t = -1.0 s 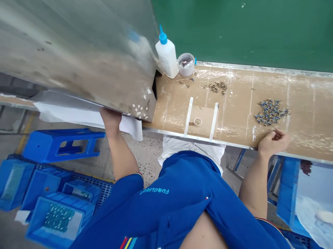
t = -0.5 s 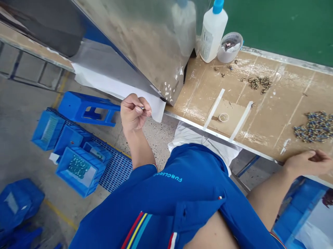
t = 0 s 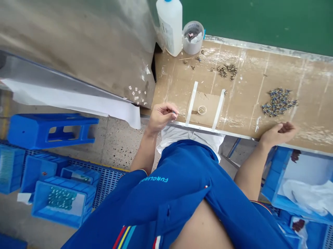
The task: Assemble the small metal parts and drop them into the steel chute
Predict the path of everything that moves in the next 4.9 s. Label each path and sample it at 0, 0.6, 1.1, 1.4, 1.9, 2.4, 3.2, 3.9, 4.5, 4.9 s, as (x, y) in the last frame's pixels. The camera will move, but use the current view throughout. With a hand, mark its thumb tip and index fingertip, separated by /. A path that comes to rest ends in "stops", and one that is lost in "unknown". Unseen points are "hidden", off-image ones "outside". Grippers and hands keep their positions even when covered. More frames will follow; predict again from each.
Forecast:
small gold metal bead: (226, 93) (226, 93) (226, 93) (226, 93) (226, 93) (226, 93) (226, 93) (226, 92) (219, 104) (213, 110)
small blue metal part: (176, 113) (195, 114) (196, 117) (195, 116) (196, 117) (196, 117) (195, 118) (194, 116) (199, 109) (207, 111)
thin wooden toothpick: hidden (208, 105) (204, 107) (208, 109) (201, 113) (200, 115) (209, 107) hidden hidden hidden
left hand: (179, 116)/(178, 115) (198, 116)/(196, 114) (197, 119)/(198, 118) (196, 120)/(198, 118) (197, 119)/(196, 119) (197, 119)/(196, 120) (196, 119)/(195, 119) (196, 118)/(194, 118) (200, 112)/(201, 112) (209, 113)/(206, 115)
right hand: (282, 128)/(286, 126) (207, 106)/(207, 105) (204, 107)/(202, 109) (212, 107)/(209, 109) (203, 112)/(201, 114) (202, 113)/(200, 115) (210, 107)/(208, 109) (227, 93)/(225, 94) (220, 101)/(219, 104) (213, 112)/(212, 112)

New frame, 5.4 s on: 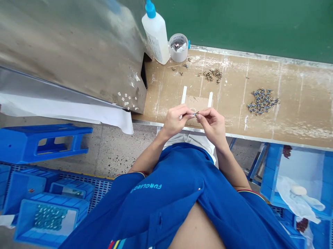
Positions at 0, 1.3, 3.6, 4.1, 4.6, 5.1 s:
small blue metal part: hidden hidden hidden (101, 123) (167, 121) (186, 117)

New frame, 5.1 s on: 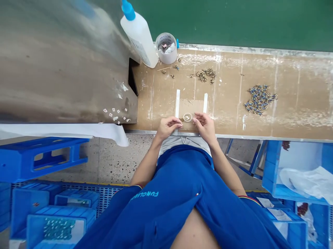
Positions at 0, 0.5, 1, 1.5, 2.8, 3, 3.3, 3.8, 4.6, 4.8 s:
small gold metal bead: hidden hidden hidden hidden hidden hidden hidden (210, 83) (212, 95) (214, 94)
thin wooden toothpick: (193, 118) (187, 116) (192, 120) (187, 123) (191, 119) (195, 114) (191, 114) hidden hidden hidden
right hand: (192, 119)/(193, 115) (188, 116)/(186, 117) (196, 117)/(193, 119) (188, 122)/(187, 123) (194, 118)/(193, 119) (196, 114)/(194, 116) (193, 114)/(191, 112) (209, 82)/(210, 82) (214, 96)/(213, 97) (216, 95)/(213, 95)

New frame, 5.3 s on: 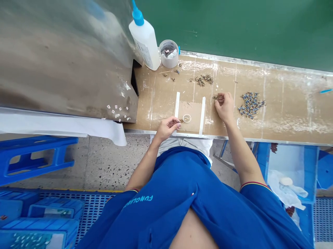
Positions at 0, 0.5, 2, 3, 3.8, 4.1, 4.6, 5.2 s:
small blue metal part: (180, 123) (179, 123) (182, 125) (192, 128) (190, 135) (195, 133) (197, 135) (195, 139)
left hand: (182, 125)/(179, 124) (181, 124)/(178, 124) (185, 127)/(183, 125) (193, 130)/(192, 132) (190, 134)/(188, 138) (196, 136)/(194, 136) (197, 138)/(194, 137) (193, 138)/(188, 143)
right hand: (216, 101)/(216, 96) (214, 100)/(211, 99) (218, 112)/(219, 114) (193, 129)/(194, 129) (192, 136)/(194, 139) (198, 135)/(197, 134) (200, 137)/(200, 134) (194, 142)/(199, 145)

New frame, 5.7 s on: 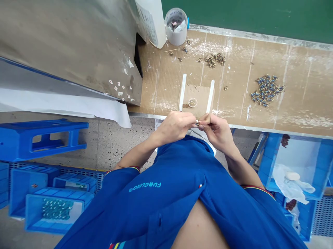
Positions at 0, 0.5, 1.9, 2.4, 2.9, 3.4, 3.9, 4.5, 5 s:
small blue metal part: hidden hidden hidden hidden hidden (155, 111) (182, 104) (187, 108) (187, 108)
thin wooden toothpick: hidden hidden hidden hidden hidden hidden (207, 102) (192, 100) (197, 101)
left hand: (195, 122)/(190, 129) (200, 120)/(199, 121) unknown
right hand: (199, 122)/(203, 131) (203, 119)/(204, 120) (277, 106)/(274, 108) (280, 112)/(282, 110) (278, 114)/(280, 111) (278, 114)/(278, 114) (206, 104)/(207, 102) (193, 100)/(189, 103) (198, 98)/(196, 102)

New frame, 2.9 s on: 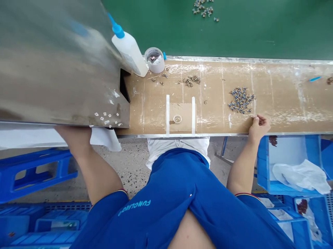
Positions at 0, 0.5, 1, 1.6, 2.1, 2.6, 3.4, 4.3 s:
small blue metal part: hidden (136, 137) (166, 123) (172, 125) stops
thin wooden toothpick: hidden hidden (189, 118) (176, 117) (180, 118) (175, 122) (174, 123) hidden
left hand: (94, 106)/(81, 98) (140, 140)/(137, 139) (168, 126)/(168, 125) (174, 126)/(174, 126) stops
right hand: (255, 119)/(256, 116) (255, 119)/(254, 119) (189, 120)/(190, 117) (176, 117)/(174, 120) (180, 115)/(180, 118) (176, 120)/(175, 123) (174, 122)/(173, 125) (185, 114)/(185, 111)

